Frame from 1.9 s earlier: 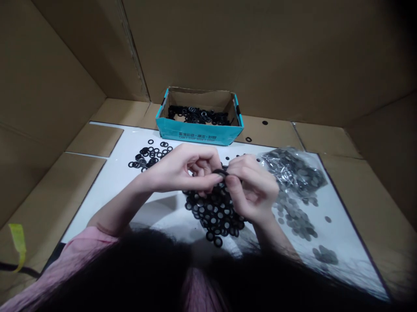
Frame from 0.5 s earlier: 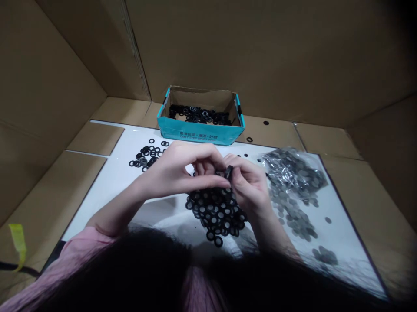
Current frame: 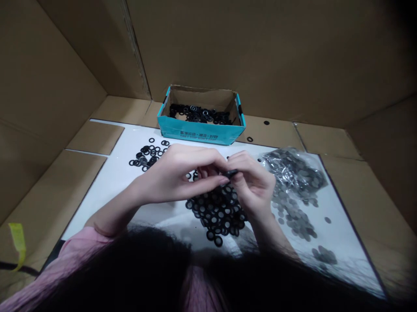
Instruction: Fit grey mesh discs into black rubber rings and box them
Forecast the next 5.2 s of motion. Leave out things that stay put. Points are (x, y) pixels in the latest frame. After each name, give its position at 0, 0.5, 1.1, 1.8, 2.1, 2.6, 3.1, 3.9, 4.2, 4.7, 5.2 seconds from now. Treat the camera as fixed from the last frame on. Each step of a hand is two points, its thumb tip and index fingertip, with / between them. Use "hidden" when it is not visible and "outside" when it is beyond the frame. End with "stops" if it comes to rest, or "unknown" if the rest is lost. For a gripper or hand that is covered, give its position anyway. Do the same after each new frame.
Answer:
black rubber ring with mesh insert: (231, 173) (237, 181) (235, 175) (236, 178) (231, 174) (223, 170) (231, 175) (227, 175) (233, 177) (231, 191) hidden
left hand: (224, 182)/(227, 179) (220, 179)/(229, 183) (232, 183)/(229, 182) (236, 192)/(235, 174) (229, 181)/(225, 177) (223, 175)/(218, 181) (237, 194)/(234, 172) (223, 178)/(223, 178) (228, 192)/(228, 168) (226, 189)/(230, 171) (169, 138)/(165, 134)
right hand: (230, 173)/(223, 176) (240, 179)/(239, 174) (233, 182)/(230, 183) (233, 175)/(224, 181) (232, 175)/(226, 180) (228, 174)/(227, 182) (234, 169)/(223, 180) (221, 178)/(223, 171) (229, 183)/(228, 169) (226, 195)/(226, 183) (225, 185)/(220, 178)

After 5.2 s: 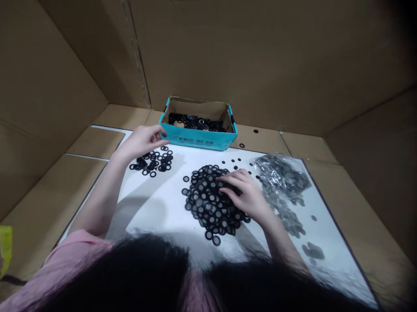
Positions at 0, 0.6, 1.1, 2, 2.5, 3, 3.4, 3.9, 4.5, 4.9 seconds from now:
black rubber ring: hidden hidden (153, 154) (183, 157) (220, 174) (219, 171) (227, 173) (225, 179) (223, 181) (229, 169)
grey mesh disc: hidden hidden hidden (263, 184) (223, 176) (220, 172) (228, 172) (225, 178) (223, 180) (229, 169)
left hand: (169, 143)/(166, 140) (157, 158)/(156, 153) (151, 156)/(155, 153) (184, 158)/(181, 158) (220, 180)/(216, 176) (218, 176)/(213, 174) (231, 173)/(218, 175) (225, 182)/(213, 183) (222, 185)/(209, 185) (229, 172)/(223, 172)
right hand: (222, 185)/(216, 180) (258, 189)/(254, 192) (271, 204)/(272, 201) (262, 188)/(267, 183) (224, 177)/(230, 172) (218, 172)/(222, 182) (220, 176)/(224, 184) (226, 178)/(225, 189) (224, 180)/(223, 188) (225, 173)/(226, 180)

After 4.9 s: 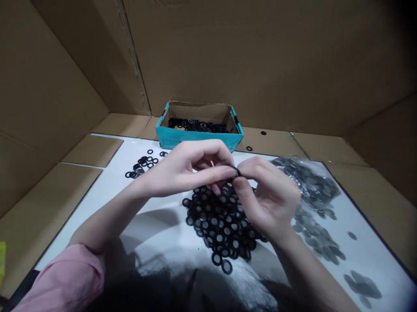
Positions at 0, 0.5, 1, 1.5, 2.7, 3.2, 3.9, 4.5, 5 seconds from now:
black rubber ring: (236, 172) (230, 175) (236, 171) (223, 177) (223, 178) (233, 177) (232, 178) (232, 175) (234, 182)
grey mesh disc: (235, 172) (230, 175) (236, 173) (223, 178) (223, 179) (233, 177) hidden hidden (234, 182)
left hand: (236, 175)/(228, 176) (229, 179)/(220, 183) (238, 175)/(229, 177) (221, 184)/(216, 185) (221, 184)/(215, 184) (232, 187)/(227, 180) (228, 185)/(224, 188) (232, 185)/(226, 183) (235, 192)/(226, 188)
right hand: (231, 177)/(232, 186) (232, 178)/(233, 191) (237, 177)/(238, 188) (225, 181)/(230, 191) (228, 180)/(229, 191) (234, 178)/(229, 188) (231, 181)/(225, 186) (235, 178)/(229, 189) (235, 179)/(224, 193)

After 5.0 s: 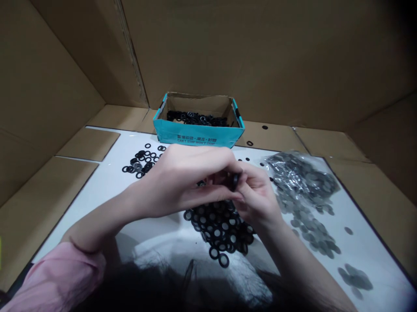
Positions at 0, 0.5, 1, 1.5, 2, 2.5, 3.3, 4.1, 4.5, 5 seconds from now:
black rubber ring: (235, 179) (233, 180) (228, 177) (234, 170) (235, 171) (234, 175) (233, 174) (232, 166) (238, 168) (241, 174)
grey mesh disc: (235, 179) (231, 178) (228, 177) (234, 170) (235, 171) (234, 175) hidden hidden (238, 168) (239, 166)
left hand: (235, 190)/(226, 186) (240, 198)/(229, 179) (219, 173)/(223, 178) (226, 176)/(215, 163) (225, 177)/(216, 182) (228, 182)/(202, 189) (225, 173)/(209, 182) (224, 166)/(212, 178) (239, 159)/(212, 181) (249, 181)/(236, 184)
right hand: (236, 176)/(223, 190) (232, 173)/(220, 180) (217, 186)/(221, 175) (230, 173)/(224, 170) (232, 179)/(231, 173) (232, 181)/(236, 185) (227, 179)/(229, 182) (227, 170)/(229, 173) (230, 176)/(231, 161) (240, 182)/(227, 168)

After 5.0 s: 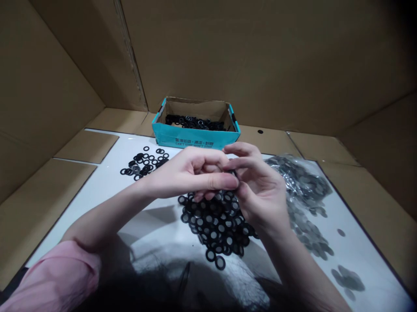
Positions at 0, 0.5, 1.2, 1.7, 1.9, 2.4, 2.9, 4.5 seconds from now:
black rubber ring: (234, 176) (233, 165) hidden hidden hidden hidden hidden hidden
black rubber ring: hidden hidden hidden hidden hidden (145, 152) (209, 179) (213, 186)
left hand: (241, 182)/(229, 185) (224, 164)/(224, 157) (149, 169)/(147, 164) (147, 164)/(145, 163) (148, 161)/(147, 160) (146, 157)/(146, 157) (205, 179)/(204, 178) (214, 187)/(210, 187)
right hand: (232, 183)/(220, 170) (230, 171)/(224, 160) (274, 200)/(268, 197) (286, 222)/(288, 213) (290, 218)/(293, 213) (304, 204)/(306, 206) (233, 189)/(240, 182) (185, 301)/(165, 282)

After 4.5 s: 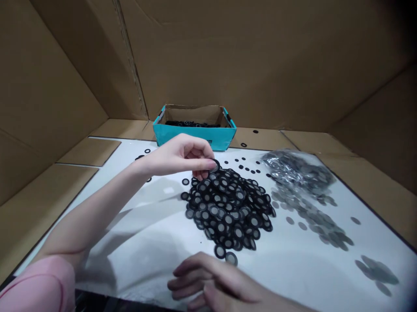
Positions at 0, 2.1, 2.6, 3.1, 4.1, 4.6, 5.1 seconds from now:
black rubber ring: (215, 166) (220, 173) (227, 172) (227, 167) (223, 166) (226, 168) (230, 169)
grey mesh disc: hidden (220, 173) (227, 171) (227, 167) (223, 166) (226, 167) (230, 168)
left hand: (216, 166)/(212, 167) (222, 170)/(218, 175) (229, 170)/(221, 174) (230, 170)/(220, 173) (227, 171)/(222, 172) (230, 171)/(221, 172) (232, 170)/(223, 174)

